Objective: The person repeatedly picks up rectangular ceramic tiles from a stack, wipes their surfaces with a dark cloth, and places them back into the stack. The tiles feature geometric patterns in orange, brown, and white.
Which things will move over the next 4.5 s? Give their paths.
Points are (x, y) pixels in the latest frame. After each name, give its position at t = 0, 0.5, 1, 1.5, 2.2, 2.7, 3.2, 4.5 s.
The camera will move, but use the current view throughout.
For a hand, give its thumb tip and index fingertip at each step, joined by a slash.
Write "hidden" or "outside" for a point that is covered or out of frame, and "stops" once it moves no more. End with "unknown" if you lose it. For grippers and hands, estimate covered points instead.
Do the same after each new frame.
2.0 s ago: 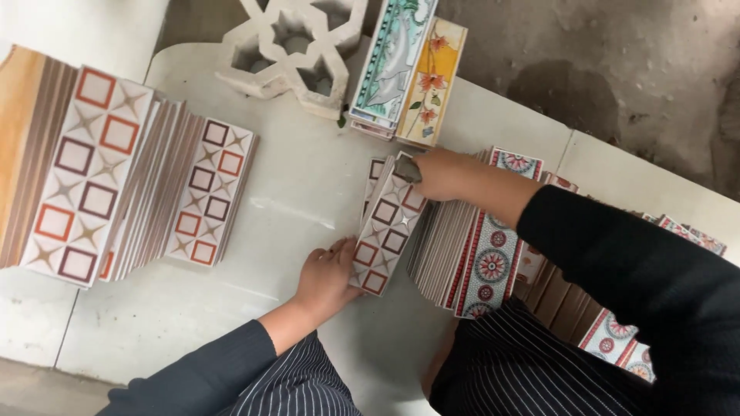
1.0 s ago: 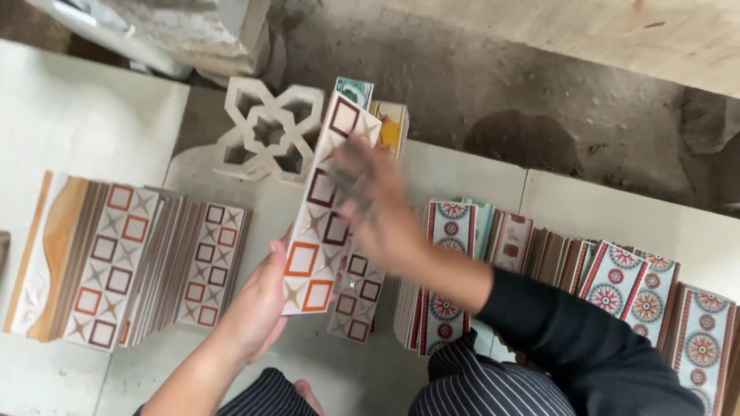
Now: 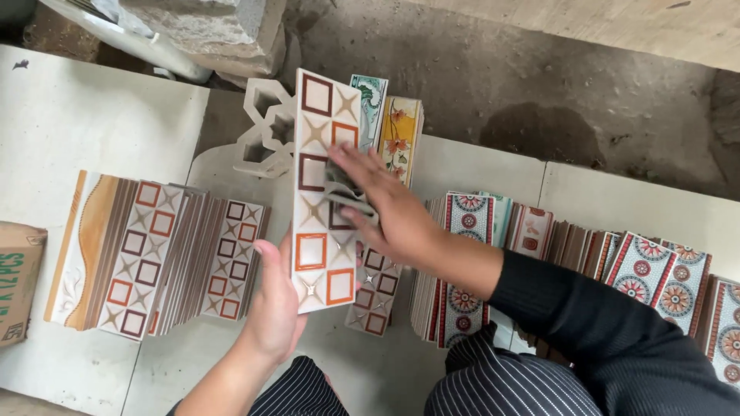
dark grey cloth: (345, 194) (349, 210) (376, 162) (353, 233) (361, 192) (402, 139) (320, 233) (279, 274)
tile with orange and brown squares: (327, 191) (340, 202) (357, 225) (352, 236) (343, 240) (354, 249) (331, 225) (247, 262)
left hand: (259, 241)/(327, 217) (263, 246)/(341, 230) (303, 251)/(365, 256) (291, 252)/(351, 268) (296, 256)/(349, 270) (304, 269)/(350, 274) (288, 266)/(322, 248) (238, 307)/(220, 290)
right hand: (342, 213)/(337, 151) (347, 210)/(343, 184) (370, 174)/(362, 139) (357, 223)/(332, 214) (360, 200)/(346, 171) (389, 151)/(391, 138) (343, 242)/(301, 204) (252, 266)/(276, 259)

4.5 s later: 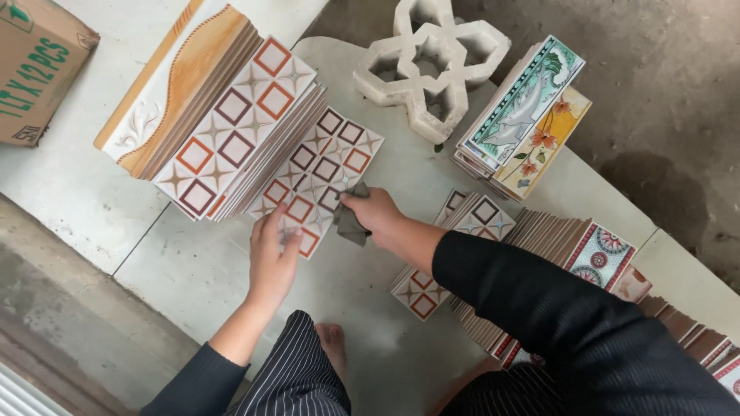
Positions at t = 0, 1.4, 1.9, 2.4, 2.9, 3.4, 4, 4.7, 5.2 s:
dark grey cloth: (351, 216) (424, 211) (453, 214) (482, 218) (493, 221) (473, 159) (424, 250) (432, 190) (396, 228)
tile with orange and brown squares: (324, 187) (301, 171) stops
tile with orange and brown squares: (453, 257) (453, 257) (453, 257) (447, 261) (438, 271) (410, 224) (414, 234) (412, 241) (409, 223)
left hand: (302, 232)/(287, 205) (345, 276)/(342, 249) (397, 284)/(395, 301) (394, 284)/(397, 305) (385, 276)/(396, 311) (368, 241)/(414, 251) (368, 245)/(413, 273) (363, 250)/(419, 275) (358, 250)/(409, 245)
right hand: (333, 196)/(349, 197) (403, 206)/(428, 208) (490, 239)/(502, 237) (480, 234)/(494, 211) (475, 231)/(487, 205) (462, 162)/(463, 133) (428, 245)/(399, 229) (415, 212)/(426, 150) (389, 249)/(386, 197)

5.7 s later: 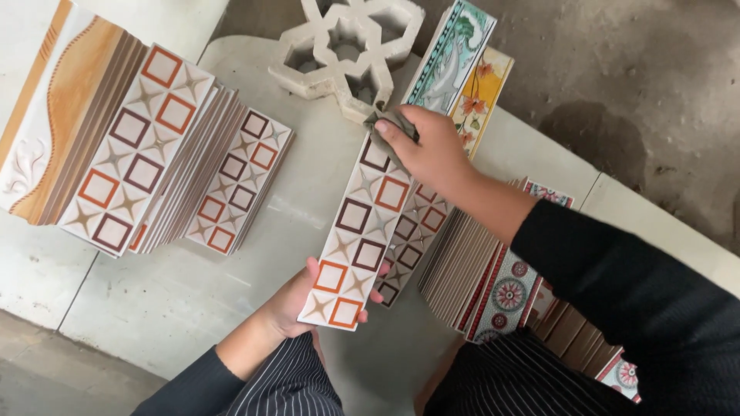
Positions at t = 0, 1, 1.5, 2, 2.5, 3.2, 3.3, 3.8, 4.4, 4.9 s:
dark grey cloth: (391, 129) (296, 284) (309, 172) (299, 140) (288, 124) (290, 139) (285, 143) (361, 173) (445, 205) (439, 171)
tile with orange and brown squares: (361, 231) (308, 200) (308, 225) (273, 218) (236, 190) (233, 182) stops
tile with orange and brown squares: (409, 240) (409, 240) (409, 240) (409, 240) (409, 240) (409, 240) (409, 240) (409, 240) (409, 240) (375, 233)
left hand: (308, 254)/(378, 263) (268, 229)/(316, 222) (271, 236)/(325, 243) (197, 248)/(260, 247) (224, 266)/(216, 252) (213, 254)/(200, 244) (219, 254)/(197, 246) (335, 304)/(347, 305) (356, 272)/(369, 288) (319, 244)/(371, 263)
right hand: (377, 125)/(384, 120) (302, 304)/(275, 254) (302, 198)/(311, 121) (292, 152)/(302, 135) (271, 122)/(295, 121) (273, 139)/(286, 124) (273, 152)/(282, 126) (442, 197)/(445, 190) (435, 211)/(443, 180) (420, 163)/(433, 169)

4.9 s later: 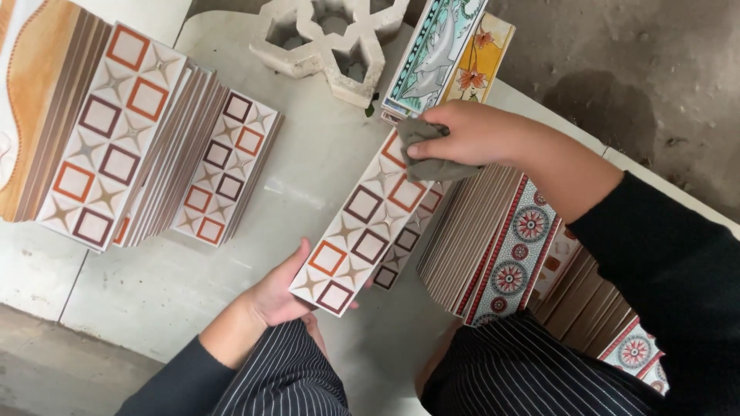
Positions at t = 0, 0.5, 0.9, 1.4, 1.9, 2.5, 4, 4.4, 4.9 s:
dark grey cloth: (432, 153) (402, 123) (355, 223) hidden hidden hidden (384, 143) (321, 206) (274, 202)
tile with orange and brown squares: (367, 220) (367, 207) (366, 212) (366, 217) (342, 194) (330, 189) (299, 179) (270, 191) (228, 173)
left hand: (309, 233)/(364, 251) (319, 251)/(370, 243) (308, 263)/(361, 261) (311, 285)/(360, 267) (283, 257)/(346, 232) (278, 230)/(333, 213) (253, 218)/(309, 213) (230, 227)/(281, 223) (241, 245)/(197, 206)
right hand: (411, 145)/(426, 151) (390, 141)/(401, 106) (369, 235)/(342, 232) (354, 265)/(320, 268) (326, 277)/(296, 257) (350, 293)/(314, 294) (366, 140)/(362, 113) (289, 191)/(307, 185) (252, 181)/(261, 192)

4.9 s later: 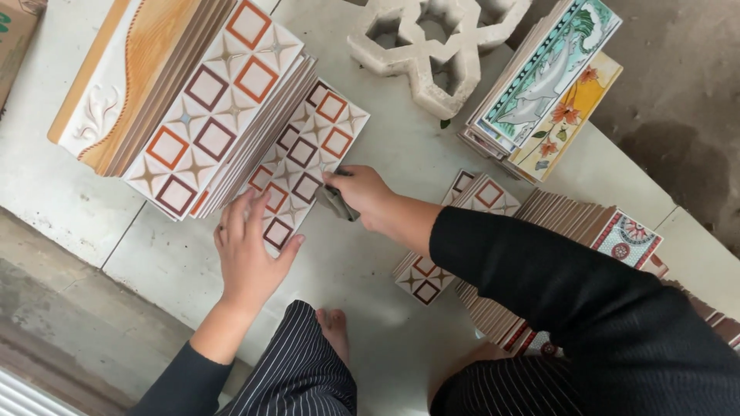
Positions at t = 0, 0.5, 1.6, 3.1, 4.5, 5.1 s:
dark grey cloth: (338, 200) (325, 186) (507, 229) (399, 250) (388, 271) (384, 272)
tile with orange and brown squares: (306, 168) (293, 156) (313, 163) stops
tile with orange and brown squares: (457, 239) (457, 239) (453, 242) (414, 199) (418, 193) (411, 208)
left hand: (301, 238)/(269, 194) (307, 240)/(296, 204) (398, 287)/(407, 290) (369, 264)/(396, 241) (366, 254)/(406, 234) (351, 239)/(395, 242)
right hand: (321, 177)/(325, 187) (309, 164)/(314, 169) (498, 215)/(500, 205) (399, 275)/(380, 268) (410, 307)/(381, 307) (395, 321)/(358, 309)

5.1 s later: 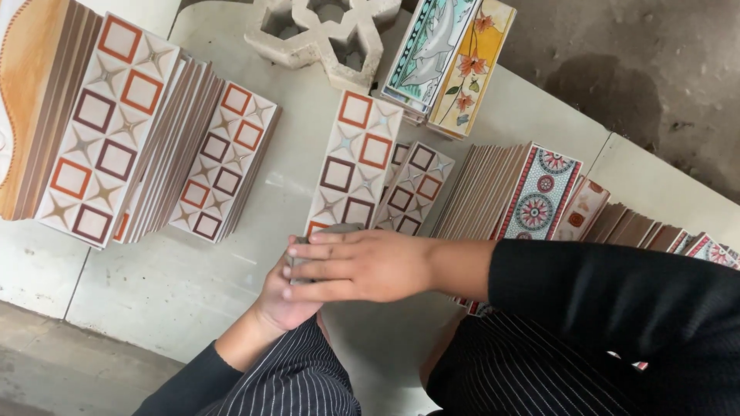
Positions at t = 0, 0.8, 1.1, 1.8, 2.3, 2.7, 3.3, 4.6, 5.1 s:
dark grey cloth: (310, 254) (377, 132) (324, 259) (343, 215) (376, 187) (338, 268) (413, 156) (309, 120) (283, 172)
tile with orange and brown squares: (348, 191) (359, 207) (361, 198) (360, 214) (352, 221) (367, 229) (362, 226) (239, 181) (220, 175)
left hand: (293, 233)/(338, 228) (305, 251)/(360, 242) (300, 238)/(353, 240) (309, 237)/(354, 242) (305, 247)/(345, 250) (313, 252)/(351, 261) (308, 251)/(353, 255) (171, 235)/(204, 218) (176, 251)/(190, 241)
right hand: (329, 300)/(289, 295) (375, 148)/(365, 111) (330, 288)/(326, 278) (339, 247)/(326, 223) (385, 216)/(361, 204) (344, 315)/(332, 302) (407, 128)/(409, 128) (295, 104)/(323, 113) (253, 155)/(271, 121)

